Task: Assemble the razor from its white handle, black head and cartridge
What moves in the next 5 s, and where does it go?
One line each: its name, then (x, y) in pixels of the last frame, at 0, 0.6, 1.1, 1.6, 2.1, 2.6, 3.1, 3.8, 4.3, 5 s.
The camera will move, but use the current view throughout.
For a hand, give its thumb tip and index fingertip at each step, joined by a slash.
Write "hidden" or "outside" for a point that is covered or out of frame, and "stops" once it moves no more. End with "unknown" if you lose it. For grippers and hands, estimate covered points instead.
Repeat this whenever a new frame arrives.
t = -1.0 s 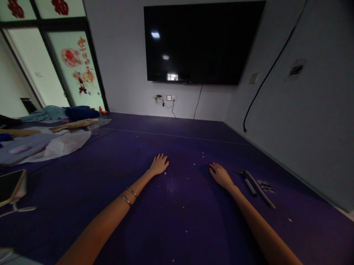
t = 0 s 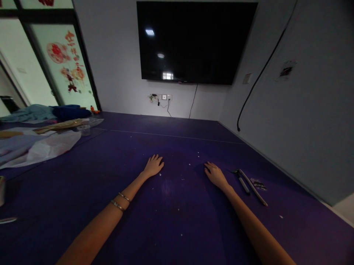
black and grey razor handle: (243, 183) (243, 183) (243, 183) (238, 172) (236, 171) (189, 162) (175, 167) (177, 169) (178, 169) (176, 171)
white toothbrush-like handle: (253, 187) (253, 187) (253, 187) (253, 187) (252, 185) (251, 185) (216, 176) (188, 176) stops
black razor head: (236, 172) (236, 172) (236, 172) (235, 170) (235, 169) (188, 155) (175, 159) (176, 162) stops
left hand: (163, 162)/(162, 158) (165, 158)/(164, 156) (233, 177)/(226, 178) (250, 184)/(246, 184) (245, 183)/(240, 180) (191, 166)/(187, 169) (176, 170)/(173, 173) (178, 173)/(175, 175) (178, 173)/(174, 175) (172, 163)/(169, 166)
right hand: (206, 169)/(204, 164) (256, 171)/(252, 167) (266, 190)/(261, 186) (260, 191)/(257, 192) (255, 186)/(258, 192) (248, 185)/(253, 191) (214, 174)/(216, 181) (186, 174)/(190, 177) (186, 173)/(189, 177) (203, 161)/(204, 163)

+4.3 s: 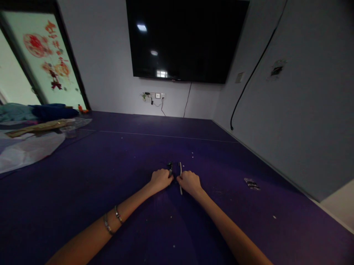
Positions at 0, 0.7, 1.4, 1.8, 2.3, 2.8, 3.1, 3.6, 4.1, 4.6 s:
clear pack of razor cartridges: (252, 184) (252, 184) (253, 183) (253, 183) (214, 172) (189, 171) stops
left hand: (172, 175)/(168, 178) (165, 165)/(163, 168) (152, 161)/(148, 158) stops
right hand: (179, 176)/(183, 179) (197, 162)/(198, 164) (252, 187)/(250, 178) (252, 187)/(249, 177) (212, 176)/(213, 166) (188, 177)/(189, 167) (188, 178)/(189, 167) (188, 177)/(188, 168) (188, 177)/(188, 167) (209, 169)/(206, 165)

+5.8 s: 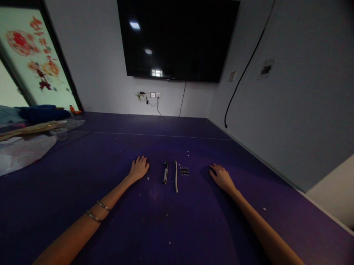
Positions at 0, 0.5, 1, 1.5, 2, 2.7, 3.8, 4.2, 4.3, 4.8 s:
black and grey razor handle: (165, 174) (165, 175) (163, 173) (156, 160) (149, 163) (150, 164) (168, 168) (168, 168) (168, 168) (158, 159)
black razor head: (165, 163) (166, 162) (167, 161) (161, 160) (155, 158) (156, 159) (173, 159) (172, 159) (172, 159) hidden
left hand: (148, 163)/(147, 159) (167, 165)/(163, 166) (170, 166)/(166, 170) (159, 154)/(157, 158) (154, 156)/(155, 162) (157, 156)/(154, 163) (170, 165)/(172, 172) (170, 165)/(172, 172) (170, 165)/(173, 173) (162, 155)/(166, 161)
right hand: (210, 171)/(209, 166) (210, 171)/(210, 166) (210, 171)/(210, 166) (210, 171)/(210, 166) (210, 171)/(210, 166) (210, 171)/(210, 166) (176, 157)/(173, 154) (173, 158)/(171, 155) (173, 158)/(171, 155) (165, 159)/(162, 157)

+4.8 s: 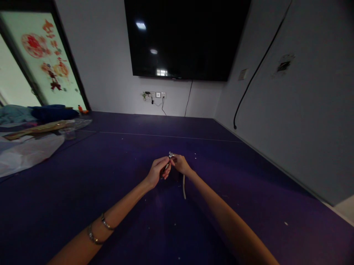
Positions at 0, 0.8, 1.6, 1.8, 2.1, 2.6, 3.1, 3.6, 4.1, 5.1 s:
black and grey razor handle: (166, 163) (163, 163) (166, 166) (172, 160) (178, 161) (183, 172) (183, 171) (182, 173) (184, 172) (185, 173)
white toothbrush-like handle: (184, 184) (183, 184) (190, 163) (205, 152) (211, 149) (201, 164) (204, 161) (202, 168) (205, 163) (207, 165)
left hand: (169, 158)/(173, 165) (166, 155)/(170, 162) (169, 157)/(174, 163) (175, 154)/(179, 159) (184, 156)/(182, 156) (189, 174)/(182, 172) (190, 174)/(183, 171) (190, 176)/(184, 174) stops
right hand: (171, 162)/(168, 159) (180, 171)/(177, 166) (195, 170)/(191, 161) (208, 160)/(204, 154) (216, 157)/(212, 152) (213, 170)/(205, 166) (215, 168)/(208, 164) (215, 172)/(207, 166) (215, 170)/(207, 165) (217, 173)/(209, 167)

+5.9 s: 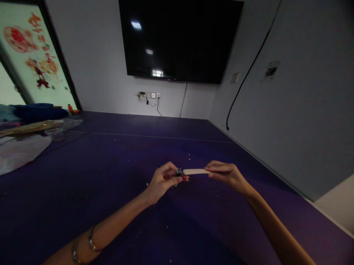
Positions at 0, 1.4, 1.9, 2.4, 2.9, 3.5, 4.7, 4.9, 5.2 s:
black and grey razor handle: (178, 176) (175, 177) (177, 177) (176, 175) (174, 177) (165, 171) (172, 168) (171, 167) (173, 169)
white toothbrush-like handle: (200, 172) (192, 172) (198, 169) (200, 169) (203, 163) (191, 162) (185, 184) (189, 184) (187, 189)
left hand: (184, 178)/(178, 175) (185, 181)/(179, 177) (184, 179)/(178, 176) (183, 178)/(177, 175) (180, 173)/(174, 170) (168, 162)/(173, 165) (176, 169)/(176, 169) (176, 169)/(176, 169) (177, 171)/(178, 171)
right hand: (209, 175)/(203, 170) (208, 174)/(200, 169) (209, 174)/(202, 169) (210, 174)/(203, 169) (212, 168)/(206, 162) (195, 169)/(190, 162) (189, 196)/(185, 184) (190, 197)/(187, 184) (190, 200)/(187, 187)

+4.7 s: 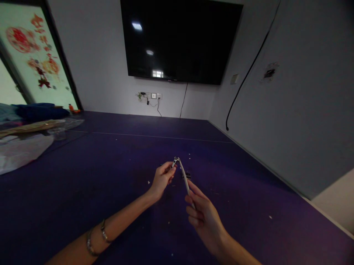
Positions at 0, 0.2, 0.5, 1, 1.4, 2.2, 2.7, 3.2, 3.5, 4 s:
white toothbrush-like handle: (186, 182) (189, 182) (188, 186) (188, 186) (188, 187) (188, 186) (195, 176) (204, 163) (195, 166) (196, 169)
left hand: (177, 167)/(177, 167) (177, 168)/(176, 167) (178, 170)/(178, 169) (179, 170)/(179, 170) (180, 171)/(180, 170) (181, 172)/(181, 172) (177, 167)/(180, 166) (178, 168)/(179, 172) (181, 171)/(181, 176) (181, 173)/(183, 179)
right hand: (189, 193)/(186, 182) (191, 194)/(187, 182) (190, 197)/(187, 184) (190, 200)/(187, 187) (190, 200)/(187, 187) (189, 198)/(187, 186) (199, 185)/(192, 179) (208, 164)/(210, 179) (201, 167)/(205, 182) (201, 169)/(206, 182)

